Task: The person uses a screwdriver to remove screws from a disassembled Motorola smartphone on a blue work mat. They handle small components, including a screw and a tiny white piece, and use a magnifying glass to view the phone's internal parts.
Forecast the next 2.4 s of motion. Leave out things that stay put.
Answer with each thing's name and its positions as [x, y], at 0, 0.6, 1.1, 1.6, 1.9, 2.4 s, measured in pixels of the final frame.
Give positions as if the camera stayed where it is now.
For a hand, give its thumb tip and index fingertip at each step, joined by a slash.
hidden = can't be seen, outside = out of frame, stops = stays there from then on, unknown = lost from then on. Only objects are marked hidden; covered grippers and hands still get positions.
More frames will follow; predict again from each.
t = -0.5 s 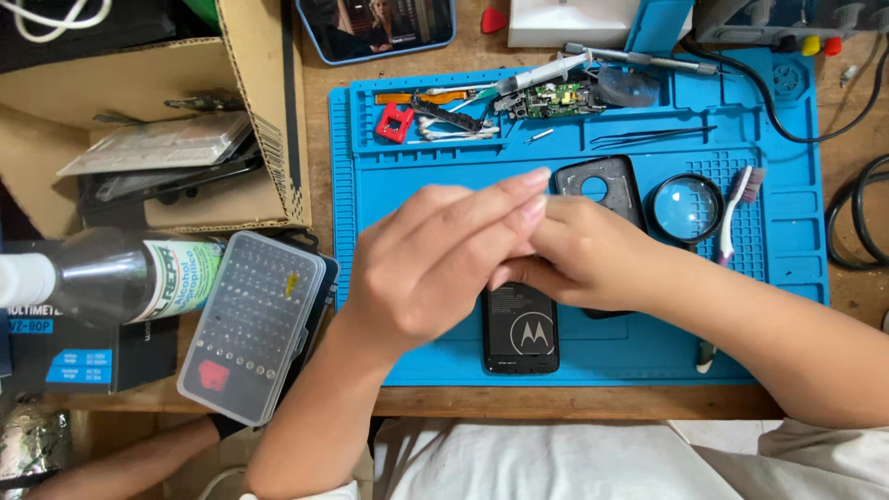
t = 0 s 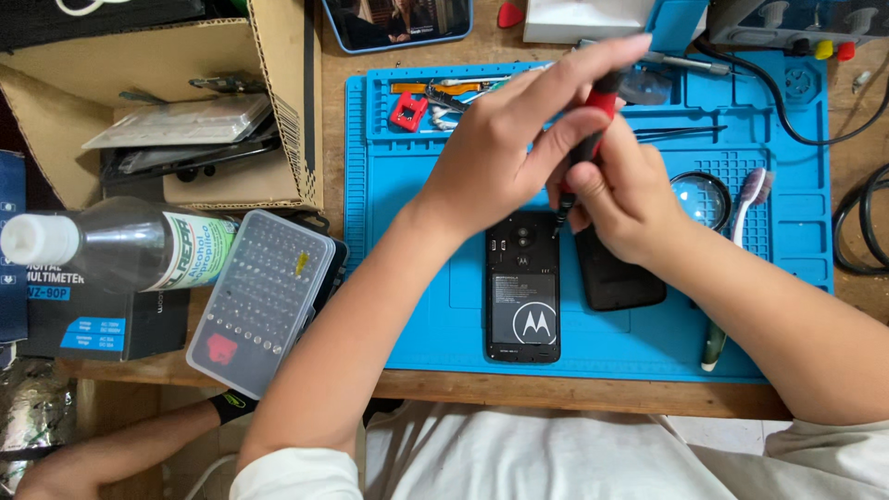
red and black screwdriver: [589, 139] [575, 125] [575, 126] [575, 127] [574, 128] [588, 155]
left hand: [602, 121]/[629, 53] [572, 98]/[588, 33] [574, 101]/[587, 33] [574, 103]/[587, 36] [576, 108]/[591, 38] [605, 187]/[628, 111]
right hand: [572, 172]/[565, 142] [564, 145]/[551, 123] [565, 147]/[552, 128] [563, 148]/[551, 123] [561, 158]/[552, 131] [579, 198]/[564, 165]

